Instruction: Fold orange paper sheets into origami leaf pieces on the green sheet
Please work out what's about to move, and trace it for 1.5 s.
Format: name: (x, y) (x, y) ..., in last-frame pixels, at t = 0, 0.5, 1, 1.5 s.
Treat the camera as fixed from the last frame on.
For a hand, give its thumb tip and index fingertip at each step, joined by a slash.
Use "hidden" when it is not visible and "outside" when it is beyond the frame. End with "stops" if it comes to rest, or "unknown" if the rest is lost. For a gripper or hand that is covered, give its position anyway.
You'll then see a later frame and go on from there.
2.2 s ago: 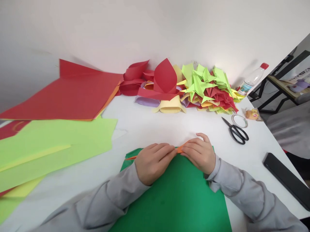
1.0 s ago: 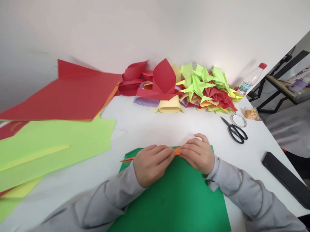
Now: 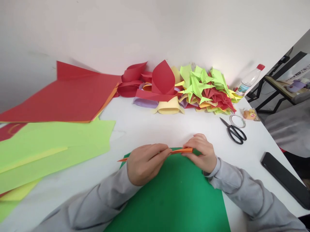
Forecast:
folded orange paper: (174, 152) (173, 164) (173, 167) (174, 168)
left hand: (166, 154)/(172, 153) (170, 157)/(176, 157) (170, 158)/(174, 161) (170, 158)/(173, 164)
right hand: (182, 153)/(182, 149) (176, 159)/(177, 158) (176, 159)/(176, 161) (176, 160)/(177, 163)

